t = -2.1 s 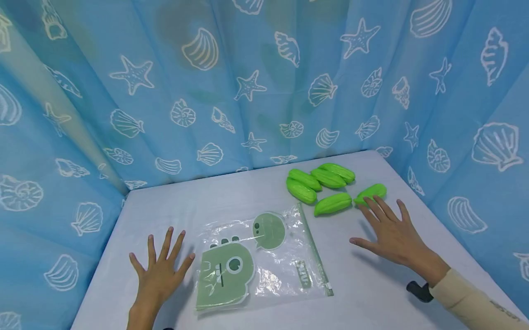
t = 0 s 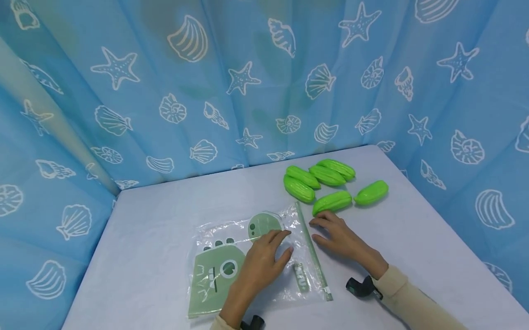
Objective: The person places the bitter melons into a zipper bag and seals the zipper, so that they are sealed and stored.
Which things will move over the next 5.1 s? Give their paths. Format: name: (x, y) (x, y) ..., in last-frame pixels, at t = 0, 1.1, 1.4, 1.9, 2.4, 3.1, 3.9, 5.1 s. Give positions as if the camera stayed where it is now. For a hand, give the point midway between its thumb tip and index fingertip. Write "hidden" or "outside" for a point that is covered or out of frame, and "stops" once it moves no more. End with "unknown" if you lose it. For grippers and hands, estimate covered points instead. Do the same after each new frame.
clear zipper bag with green dinosaur print: (255, 259) (255, 259) (255, 259) (254, 259) (253, 260) (256, 260) (251, 255) (247, 240)
left hand: (295, 237) (295, 236) (295, 236) (295, 236) (298, 233) (306, 234) (291, 224) (276, 209)
right hand: (313, 228) (309, 231) (308, 232) (306, 235) (305, 235) (308, 232) (306, 234) (309, 228)

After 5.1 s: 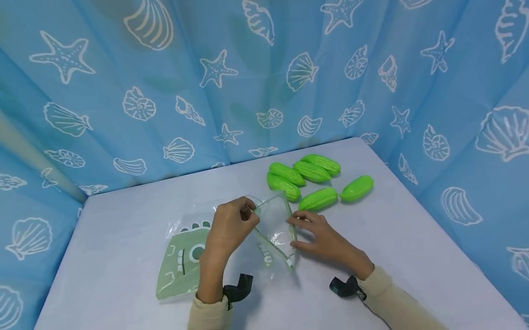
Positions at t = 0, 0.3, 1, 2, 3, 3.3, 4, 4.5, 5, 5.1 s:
clear zipper bag with green dinosaur print: (228, 247) (226, 242) (222, 239) (215, 237) (213, 238) (212, 238) (215, 236) (214, 235) (218, 230) (218, 228)
green bitter melon: (318, 200) (318, 200) (315, 202) (317, 187) (280, 185) (267, 193) (255, 216) (249, 227) (249, 224) (248, 223)
left hand: (258, 212) (261, 209) (259, 206) (252, 203) (251, 201) (251, 200) (244, 196) (239, 193) (234, 188) (234, 188)
right hand: (294, 229) (311, 197) (308, 196) (318, 182) (296, 179) (282, 187) (274, 200) (326, 186) (347, 192) (348, 192)

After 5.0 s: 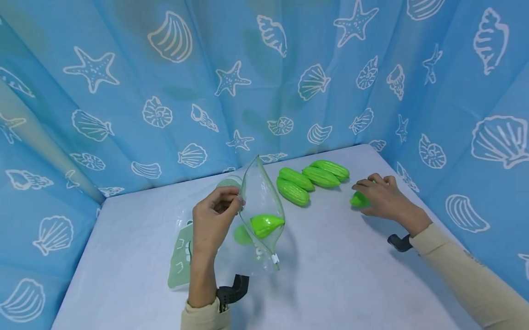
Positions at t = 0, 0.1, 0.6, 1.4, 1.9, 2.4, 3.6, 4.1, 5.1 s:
green bitter melon: (366, 196) (366, 196) (364, 199) (359, 192) (352, 186) (338, 188) (297, 186) (287, 193) (264, 201)
right hand: (356, 199) (358, 199) (357, 200) (353, 191) (348, 186) (341, 188) (307, 185) (294, 189) (275, 191)

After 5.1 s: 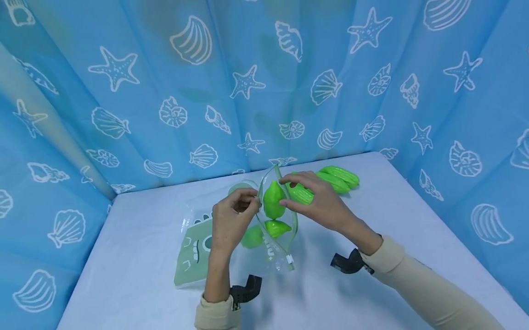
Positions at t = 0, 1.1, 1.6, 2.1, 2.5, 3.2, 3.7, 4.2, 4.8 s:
green bitter melon: (265, 233) (261, 235) (258, 237) (257, 237) (258, 236) (255, 236) stops
green bitter melon: (274, 200) (287, 222) (284, 223) (283, 223) (284, 222) (282, 222) (272, 221) (265, 217) hidden
green bitter melon: (301, 193) (301, 193) (302, 196) (302, 196) (306, 195) (330, 227) (315, 242) (300, 230) (292, 220)
right hand: (285, 192) (310, 191) (311, 196) (312, 199) (317, 200) (346, 231) (334, 242) (319, 231) (308, 222)

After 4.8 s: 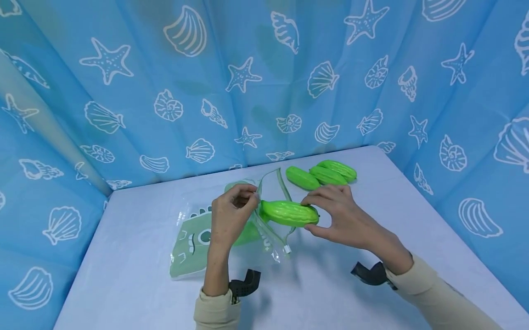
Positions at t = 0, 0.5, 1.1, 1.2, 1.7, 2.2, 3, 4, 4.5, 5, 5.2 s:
green bitter melon: (289, 214) (282, 209) (275, 209) (275, 209) (267, 216) stops
green bitter melon: (303, 179) (303, 179) (303, 179) (303, 179) (303, 179) (303, 179) (301, 177) (311, 174) (316, 179) (307, 189) (301, 192)
right hand: (306, 216) (295, 210) (286, 210) (283, 210) (271, 212) (295, 183) (305, 176) (317, 175) (321, 180) (312, 189) (306, 193)

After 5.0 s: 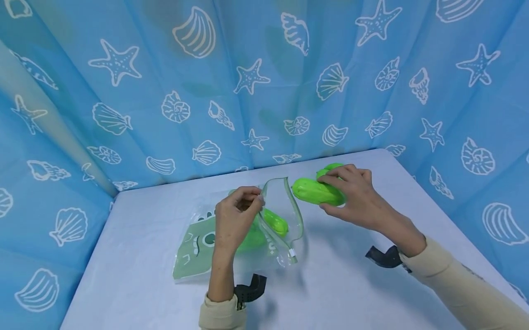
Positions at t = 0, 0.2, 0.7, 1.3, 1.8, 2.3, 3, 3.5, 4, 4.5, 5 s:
green bitter melon: (317, 192) (312, 196) (293, 203) (282, 206) (280, 211) stops
green bitter melon: (338, 180) (338, 180) (338, 180) (338, 180) (338, 180) (338, 180) (334, 180) (334, 179) (334, 182) (332, 183) (326, 188)
right hand: (322, 193) (315, 197) (297, 202) (284, 205) (278, 208) (297, 193) (335, 175) (340, 180) (339, 183) (338, 184) (333, 188)

